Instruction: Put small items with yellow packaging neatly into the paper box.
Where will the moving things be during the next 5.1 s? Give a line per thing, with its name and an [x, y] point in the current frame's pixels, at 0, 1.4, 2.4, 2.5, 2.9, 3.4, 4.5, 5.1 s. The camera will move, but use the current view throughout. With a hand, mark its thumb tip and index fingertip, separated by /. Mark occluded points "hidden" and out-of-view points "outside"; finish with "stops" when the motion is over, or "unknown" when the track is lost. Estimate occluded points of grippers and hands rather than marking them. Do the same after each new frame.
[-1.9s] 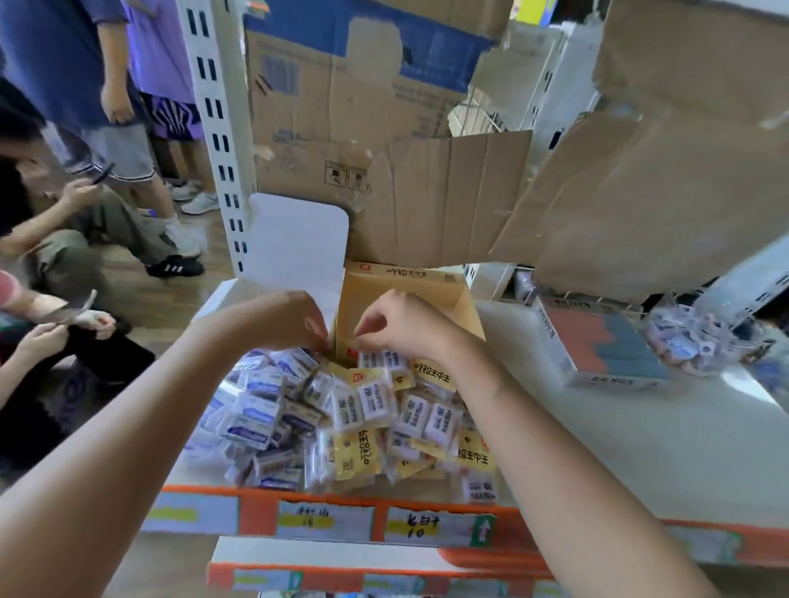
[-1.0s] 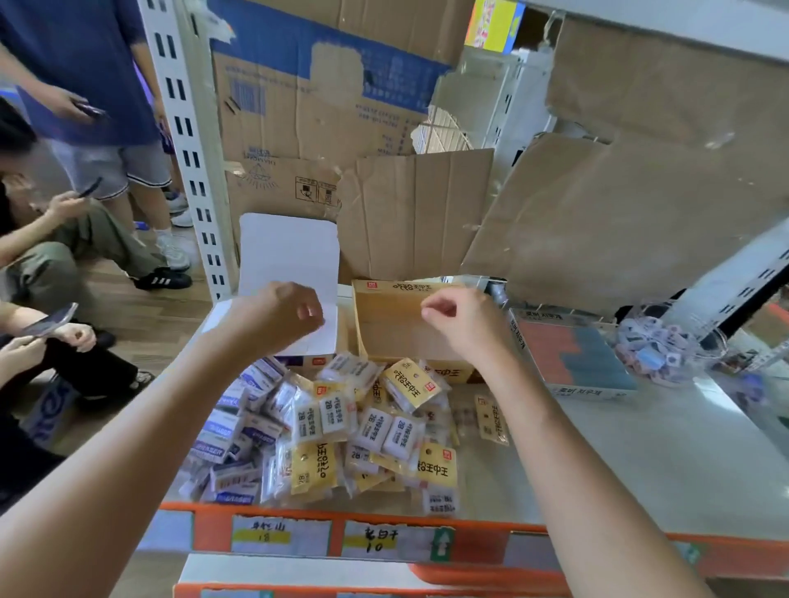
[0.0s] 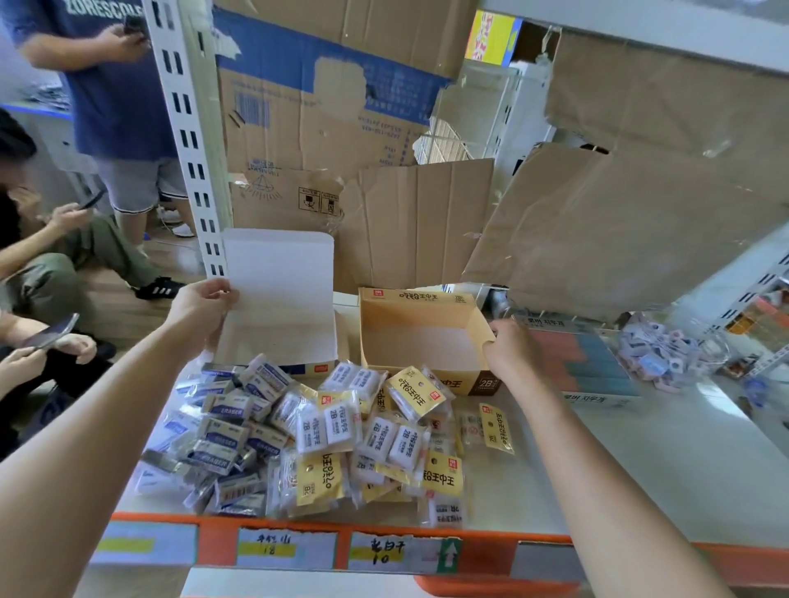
white paper box with open lid: [279, 311] [311, 308] stops
yellow paper display box: [423, 340] [448, 344] [458, 340] stops
yellow eraser pack: [417, 392] [417, 392] [416, 383] [418, 374] [460, 337] [461, 347] [469, 335] [444, 321]
yellow eraser pack: [354, 383] [354, 383] [363, 382] [365, 381] [382, 367] [414, 371] [436, 342] [429, 320]
left hand: [234, 295]/[238, 297] [275, 291]/[272, 281] [389, 396]/[379, 364] [389, 398]/[380, 361] [394, 386]/[393, 329] [421, 386]/[413, 369] [425, 334]/[430, 325] [426, 325]/[431, 307]
right hand: [492, 341]/[482, 339] [522, 345]/[514, 330] [434, 397]/[409, 367] [425, 386]/[414, 362] [477, 339]/[462, 330] [470, 352]/[465, 336] [480, 338]/[461, 328] [450, 313]/[447, 307]

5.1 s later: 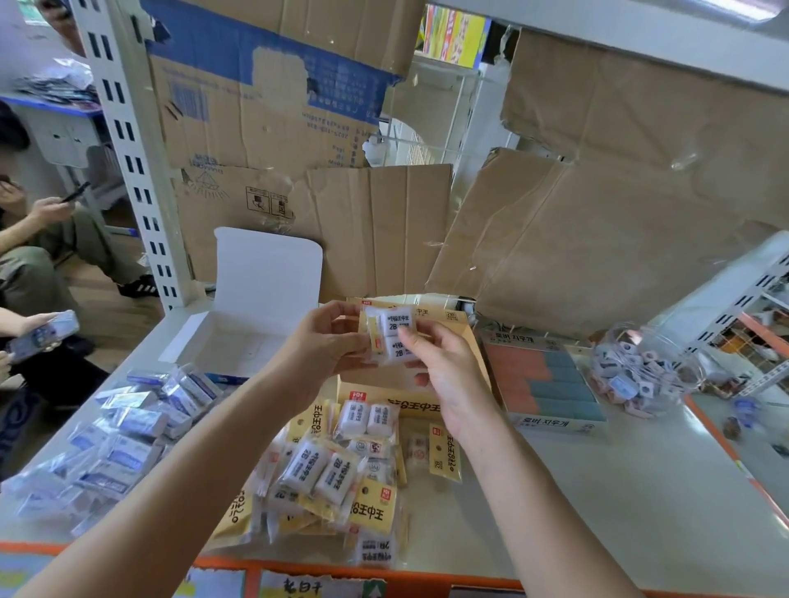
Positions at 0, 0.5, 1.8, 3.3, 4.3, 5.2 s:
yellow eraser pack: [394, 334] [394, 330] [365, 344] stops
yellow eraser pack: [374, 333] [387, 332] [363, 348] hidden hidden hidden
yellow eraser pack: [367, 418] [367, 418] [367, 418] [396, 388] [396, 379] [389, 355]
yellow eraser pack: [318, 475] [318, 475] [318, 475] [318, 475] [347, 377] [380, 353]
left hand: [371, 338]/[376, 320] [354, 323]/[358, 305] [348, 342]/[357, 319] [372, 436]/[371, 375] [364, 417]/[351, 372] [385, 349]/[385, 345]
right hand: [397, 327]/[396, 319] [392, 321]/[388, 322] [372, 336]/[394, 333] [407, 400]/[401, 385] [415, 387]/[404, 384] [393, 358]/[393, 342]

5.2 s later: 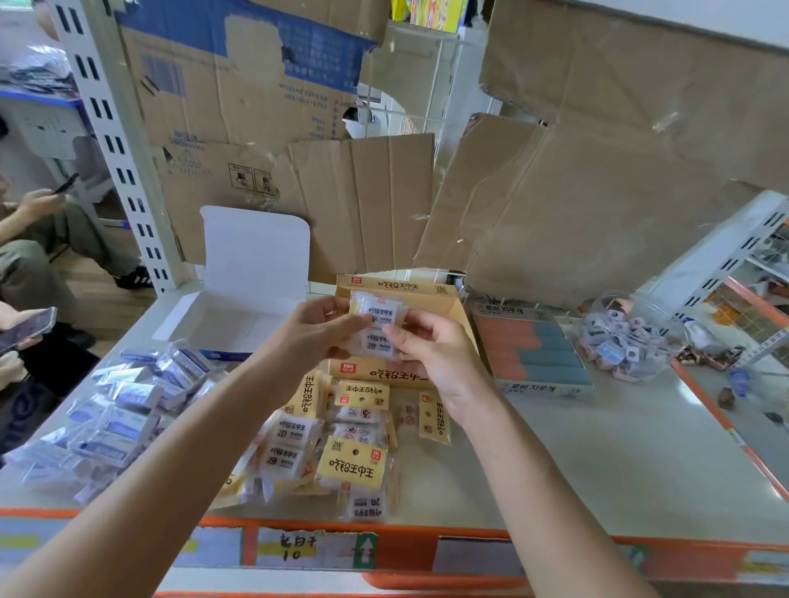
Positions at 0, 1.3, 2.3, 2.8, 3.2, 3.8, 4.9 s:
yellow eraser pack: [377, 327] [355, 343] hidden hidden hidden [356, 343] [356, 343]
yellow eraser pack: [367, 323] [355, 346] hidden hidden hidden hidden hidden
yellow eraser pack: [360, 402] [360, 402] [365, 359] [385, 357] [400, 360] [471, 360] [424, 334]
yellow eraser pack: [424, 415] [424, 415] [424, 415] [424, 415] [424, 415] [427, 415] [403, 323]
left hand: [371, 318]/[373, 316] [340, 318]/[337, 291] [354, 347]/[358, 341] [362, 343]/[374, 343] [386, 356]/[384, 346] [430, 428]/[441, 394] [413, 329]/[422, 338]
right hand: [380, 328]/[380, 312] [361, 331]/[381, 339] [401, 368]/[393, 339] [390, 365]/[395, 336] [403, 348]/[410, 320] [476, 362]/[473, 352] [421, 331]/[424, 310]

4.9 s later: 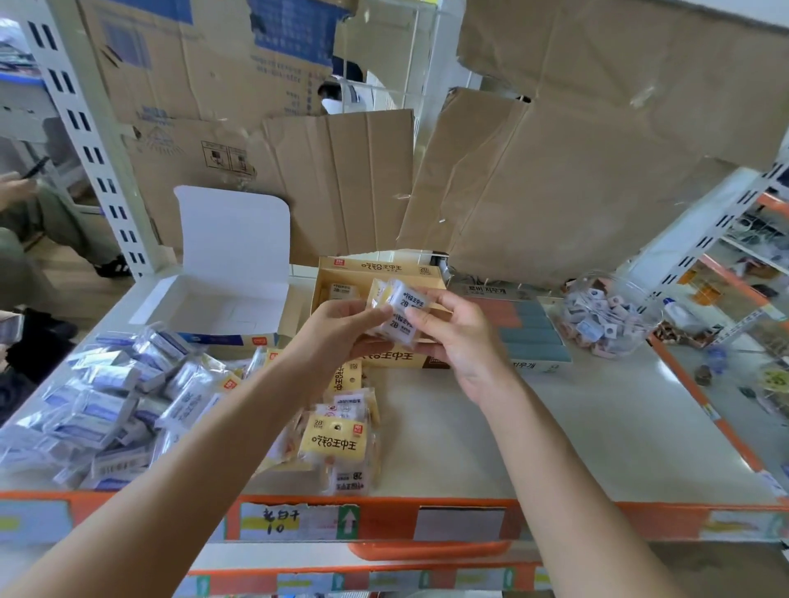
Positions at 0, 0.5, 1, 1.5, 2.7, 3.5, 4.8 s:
yellow eraser pack: [404, 313] [391, 299] [383, 303] [377, 300] stops
yellow eraser pack: [335, 434] [335, 434] [335, 434] [335, 434] [350, 350] [383, 355] [392, 350]
yellow eraser pack: [349, 476] [349, 476] [349, 476] [349, 476] [349, 476] [349, 476] [349, 336]
left hand: [393, 309]/[403, 317] [334, 310]/[340, 279] [333, 312]/[357, 290] [329, 314]/[353, 287] [345, 345]/[347, 364] [358, 358]/[362, 343] [357, 328]/[354, 327]
right hand: [401, 310]/[405, 290] [386, 295]/[393, 290] [382, 302]/[398, 315] [384, 294]/[397, 287] [389, 326]/[370, 316] [380, 352]/[376, 342] [393, 349]/[383, 338]

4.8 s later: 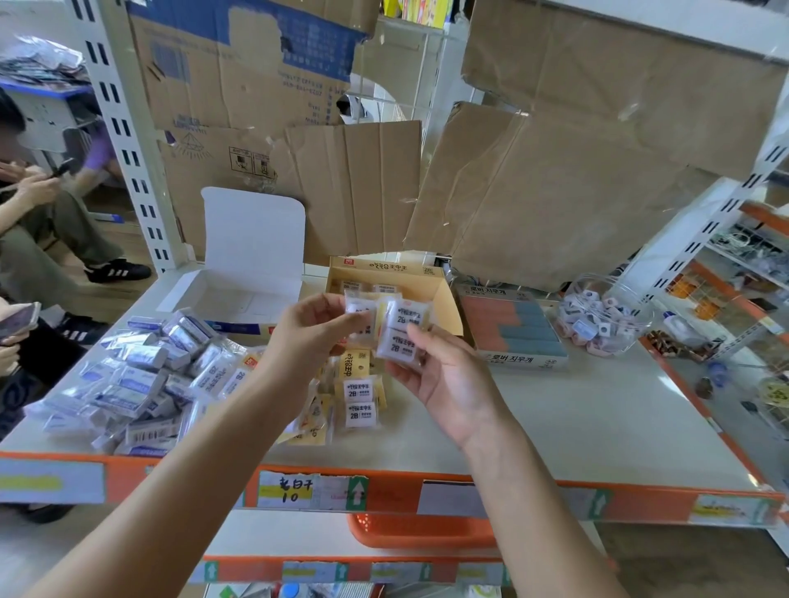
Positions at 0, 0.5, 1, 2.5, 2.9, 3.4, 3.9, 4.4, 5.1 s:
yellow eraser pack: [402, 330] [409, 327] [395, 325] [390, 323] stops
yellow eraser pack: [362, 318] [370, 327] [381, 322] [386, 324] hidden hidden hidden hidden hidden
yellow eraser pack: [361, 402] [361, 402] [361, 402] [361, 402] [361, 402] [362, 402] [364, 352] [358, 349] [370, 335]
yellow eraser pack: [287, 405] [287, 405] [287, 405] [287, 405] [287, 405] [287, 405] [287, 405] [291, 395] [332, 342]
left hand: [369, 313]/[366, 314] [370, 328]/[370, 304] [370, 317]/[372, 320] [362, 312]/[368, 324] [370, 331]/[379, 321] [377, 406]/[382, 364] [371, 338]/[373, 326] [304, 420]/[311, 374] [333, 320]/[340, 317]
right hand: [402, 332]/[393, 322] [417, 329]/[410, 321] [393, 324]/[397, 310] [388, 317]/[405, 319] [407, 306]/[408, 289] [407, 339]/[401, 324] [366, 356]/[366, 345] [365, 352]/[362, 348] [369, 340]/[368, 334]

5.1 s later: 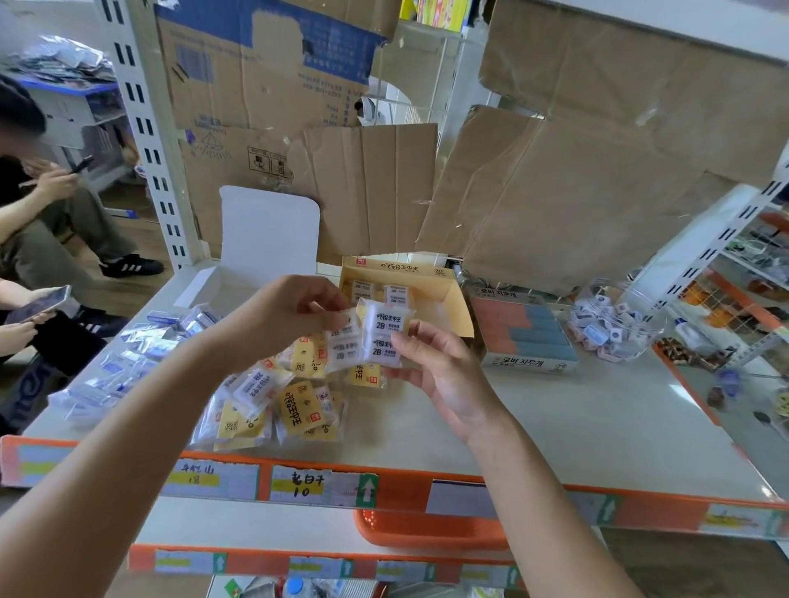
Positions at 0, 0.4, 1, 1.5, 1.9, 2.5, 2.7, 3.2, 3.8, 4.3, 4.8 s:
yellow eraser pack: [385, 334] [389, 322] [440, 289] [427, 296] [424, 298] [428, 301] stops
yellow eraser pack: [345, 340] [375, 321] [435, 294] [424, 301] [421, 303] [425, 305] [426, 305] [425, 306] [429, 303] [428, 302] hidden
left hand: [346, 319]/[353, 316] [367, 300]/[385, 298] [394, 292]/[404, 280] [402, 317]/[409, 292] [401, 314]/[409, 290] [408, 317]/[410, 290] [408, 319]/[409, 291] [406, 317]/[408, 291] [401, 323]/[414, 305] [387, 302]/[390, 283] [379, 378]/[397, 348]
right hand: [383, 339]/[381, 334] [391, 323]/[395, 325] [444, 285]/[437, 280] [444, 293]/[439, 299] [432, 291]/[429, 280] [438, 306]/[420, 285] [430, 309]/[417, 285] [427, 307]/[416, 292] [425, 306]/[423, 285] [415, 302]/[410, 290] [399, 343]/[394, 332]

